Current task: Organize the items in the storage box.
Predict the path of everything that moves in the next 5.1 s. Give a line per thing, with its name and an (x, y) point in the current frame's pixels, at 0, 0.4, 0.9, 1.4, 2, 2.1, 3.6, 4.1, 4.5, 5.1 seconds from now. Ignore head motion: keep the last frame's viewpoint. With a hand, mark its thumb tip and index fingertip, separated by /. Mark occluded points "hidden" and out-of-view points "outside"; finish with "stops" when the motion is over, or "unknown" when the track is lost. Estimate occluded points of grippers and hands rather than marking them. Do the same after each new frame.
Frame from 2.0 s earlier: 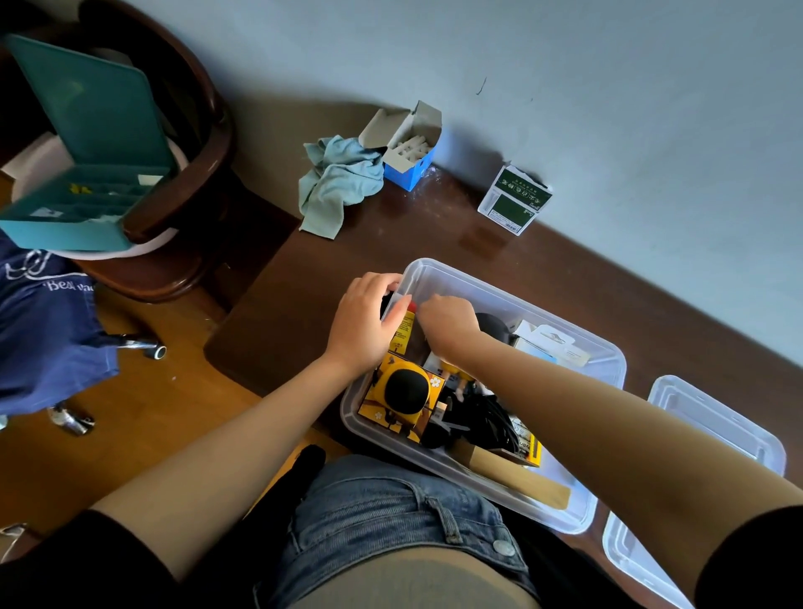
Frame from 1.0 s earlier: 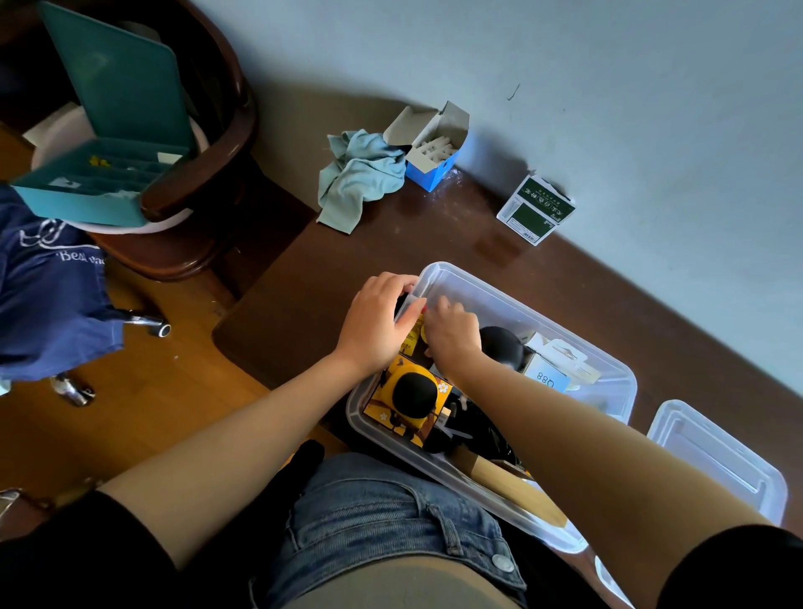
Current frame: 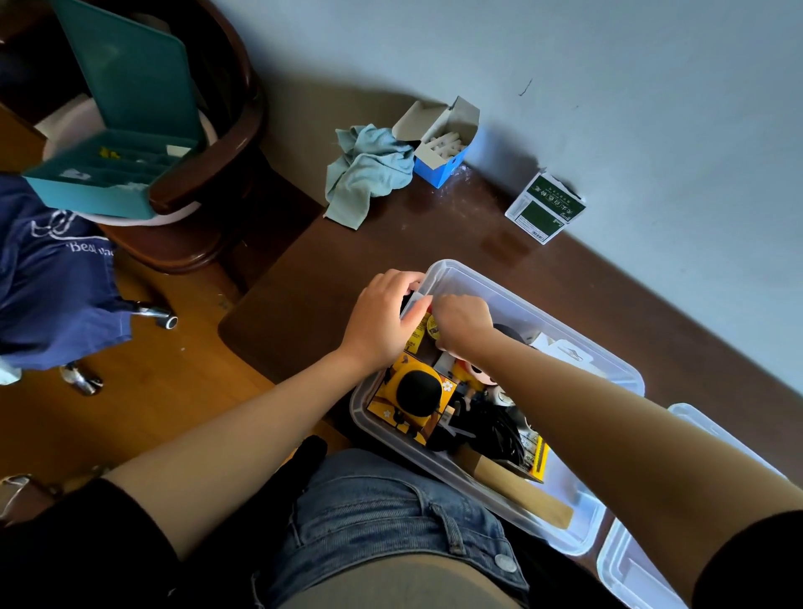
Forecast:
yellow tape measure: (417, 393) (417, 393) (417, 393) (417, 393) (417, 393) (417, 393) (432, 401) (446, 392) (487, 370) (532, 361)
small black rounded case: (419, 393) (419, 393) (419, 393) (419, 393) (419, 393) (419, 393) (417, 390) (425, 379) (451, 352) (460, 347)
left hand: (425, 296)/(422, 280) (425, 296)/(423, 279) (428, 298)/(425, 282) (430, 298)/(429, 278) (493, 397)/(507, 398) (473, 404)/(486, 405) (426, 429)/(455, 382) (439, 414)/(464, 369) (497, 370)/(491, 354) (501, 341)/(503, 339)
right hand: (441, 326)/(443, 315) (441, 329)/(441, 322) (447, 331)/(446, 329) (551, 356)/(527, 356) (518, 455)/(521, 445) (512, 452)/(512, 440) (557, 426)/(578, 387) (578, 438)/(569, 439) (577, 398)/(579, 413) (506, 353)/(515, 333)

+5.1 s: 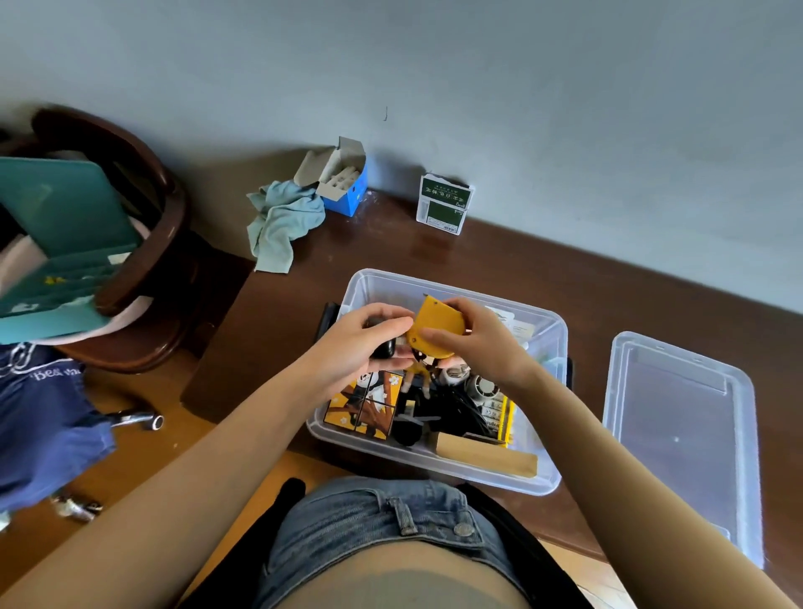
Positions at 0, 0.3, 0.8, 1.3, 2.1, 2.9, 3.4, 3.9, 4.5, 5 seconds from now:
yellow tape measure: (435, 326) (448, 328) (391, 316) (368, 345) (366, 351) stops
small black rounded case: (380, 337) (349, 333) (311, 308) (306, 301) (321, 301) (324, 308) (324, 307) (324, 307) (323, 308) (315, 301)
left hand: (409, 319)/(414, 319) (377, 303)/(384, 325) (334, 304)/(339, 303) (331, 296)/(332, 298) (348, 307)/(343, 300) (352, 318)/(339, 307) (351, 317)/(339, 305) (352, 318)/(340, 308) (352, 319)/(340, 308) (344, 308)/(334, 301)
right hand: (419, 329)/(426, 310) (445, 314)/(442, 313) (393, 314)/(398, 303) (385, 340)/(377, 329) (373, 351)/(364, 337) (379, 331)/(379, 327) (377, 339)/(375, 333) (368, 330)/(366, 336) (373, 357)/(371, 348) (387, 339)/(382, 348)

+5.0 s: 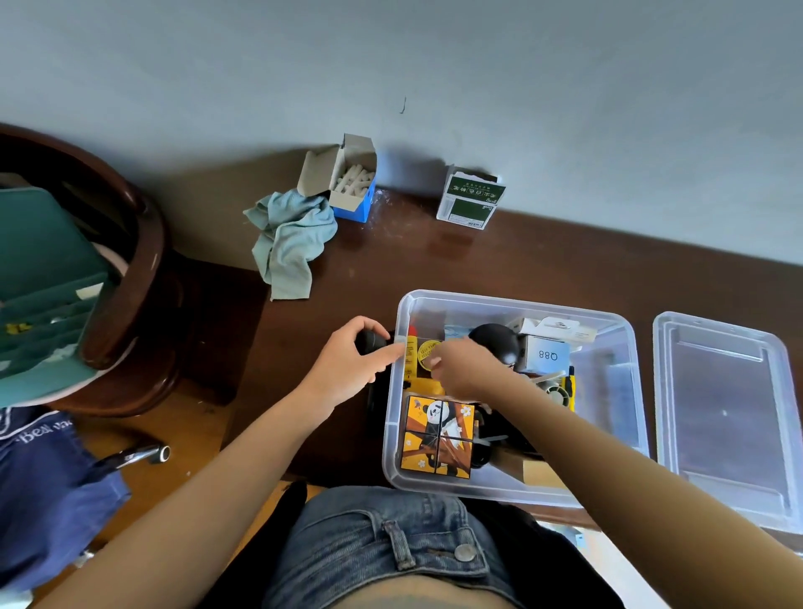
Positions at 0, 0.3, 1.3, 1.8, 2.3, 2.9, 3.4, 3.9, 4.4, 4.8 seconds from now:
small black rounded case: (369, 342) (429, 329) (426, 357) (425, 364) (420, 359) (425, 364) (425, 353) (424, 358) stops
left hand: (403, 344)/(389, 338) (451, 349)/(445, 305) (404, 358)/(397, 304) (405, 358)/(399, 307) (405, 357)/(400, 304) (405, 356)/(400, 310) (404, 356)/(402, 311) (404, 355)/(401, 314) stops
right hand: (444, 365)/(436, 373) (444, 325)/(436, 327) (442, 357)/(425, 335) (429, 348)/(425, 340) (436, 351)/(416, 315) (415, 347)/(408, 341) (432, 340)/(420, 323) (433, 355)/(432, 357) (438, 341)/(430, 325) (432, 347)/(421, 333)

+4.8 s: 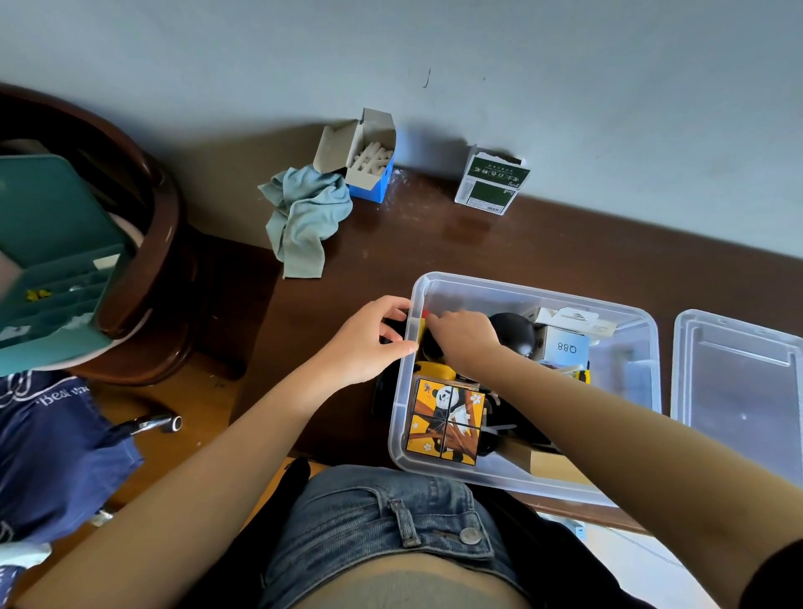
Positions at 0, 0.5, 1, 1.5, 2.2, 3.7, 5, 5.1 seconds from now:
yellow tape measure: (434, 370) (434, 370) (434, 370) (449, 370) (457, 353) (454, 359) (481, 355) (481, 355)
small black rounded case: (430, 344) (437, 333) (469, 318) stops
left hand: (414, 340)/(416, 303) (416, 340)/(417, 305) (414, 334)/(417, 298) (444, 359)/(441, 357) (450, 350)/(453, 352) (440, 350)/(444, 343) (471, 322)/(480, 301) (523, 362)/(537, 358)
right hand: (443, 333)/(434, 319) (443, 328)/(441, 315) (563, 387)/(555, 385) (572, 402)/(563, 395) (568, 406)/(558, 397) (566, 410)/(562, 397) (598, 395)/(600, 397) (567, 409)/(580, 409)

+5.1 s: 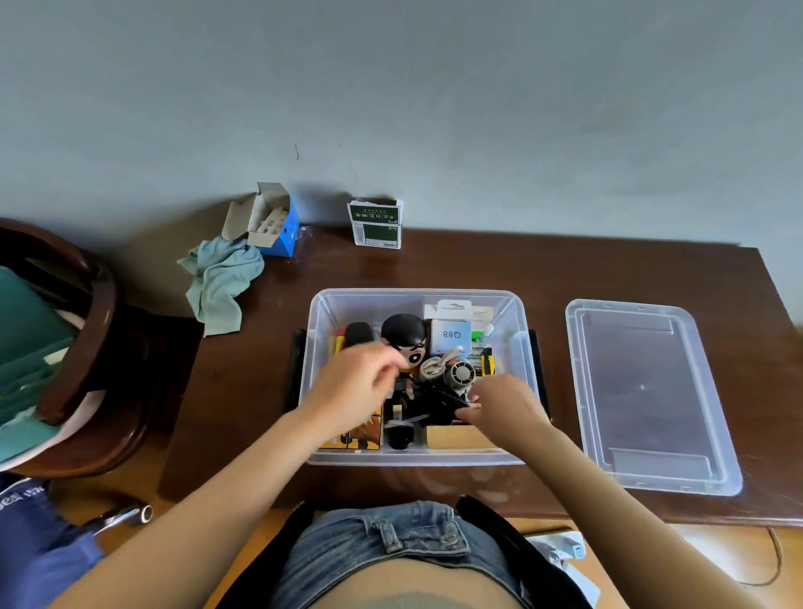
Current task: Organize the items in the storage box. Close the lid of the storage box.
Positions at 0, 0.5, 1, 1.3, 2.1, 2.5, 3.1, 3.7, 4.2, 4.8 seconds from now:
left hand: (393, 366)/(408, 361) (394, 412)/(391, 421) (419, 394)/(434, 383) (433, 401)/(440, 388) (429, 372)/(424, 367) (425, 367)/(428, 351) (316, 342)/(307, 326) (328, 335)/(330, 304) (612, 375)/(641, 382) (608, 438)/(596, 411)
right hand: (457, 405)/(475, 404) (471, 399)/(445, 385) (452, 421)/(448, 416) (453, 378)/(475, 364) (452, 376)/(469, 373) (494, 366)/(493, 354) (525, 372)/(527, 363) (549, 372)/(545, 366) (702, 431)/(688, 421) (727, 460)/(735, 447)

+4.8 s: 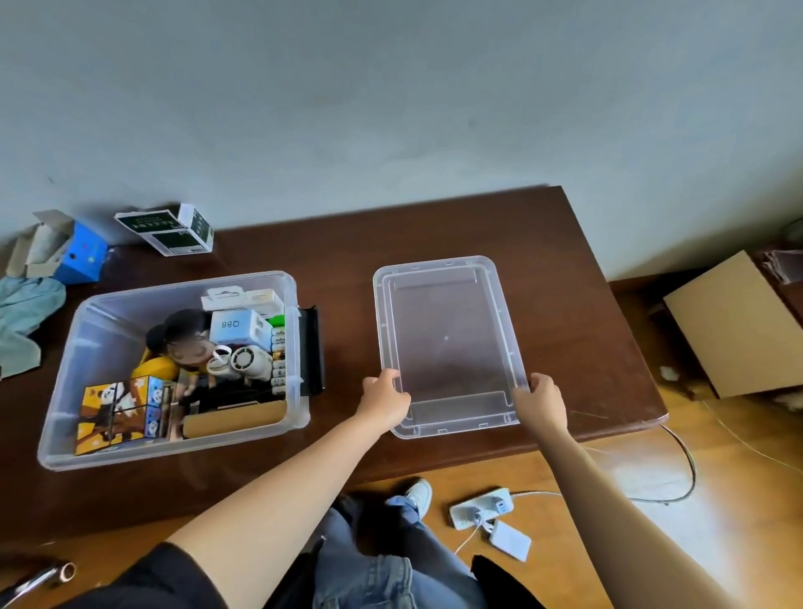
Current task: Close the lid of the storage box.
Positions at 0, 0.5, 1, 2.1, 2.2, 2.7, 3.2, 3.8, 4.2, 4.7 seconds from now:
clear plastic lid: (448, 344) (461, 322) (420, 220) (186, 359) (187, 363) (200, 362) (211, 362) (219, 361) (211, 358) (206, 358)
left hand: (400, 394)/(398, 370) (430, 370)/(410, 338) (355, 277)/(366, 249) (41, 374)/(53, 380) (40, 377)/(52, 384) (57, 379)/(59, 367) (76, 361)/(71, 355) (93, 314)/(93, 317) (87, 357)/(91, 355) (70, 370)/(59, 363)
right hand: (515, 390)/(532, 376) (535, 352)/(519, 363) (522, 200)/(476, 217) (273, 324)/(286, 305) (271, 328)/(284, 307) (282, 329)/(297, 304) (287, 321)/(305, 307) (282, 288)/(296, 289) (281, 313)/(295, 335) (283, 326)/(292, 349)

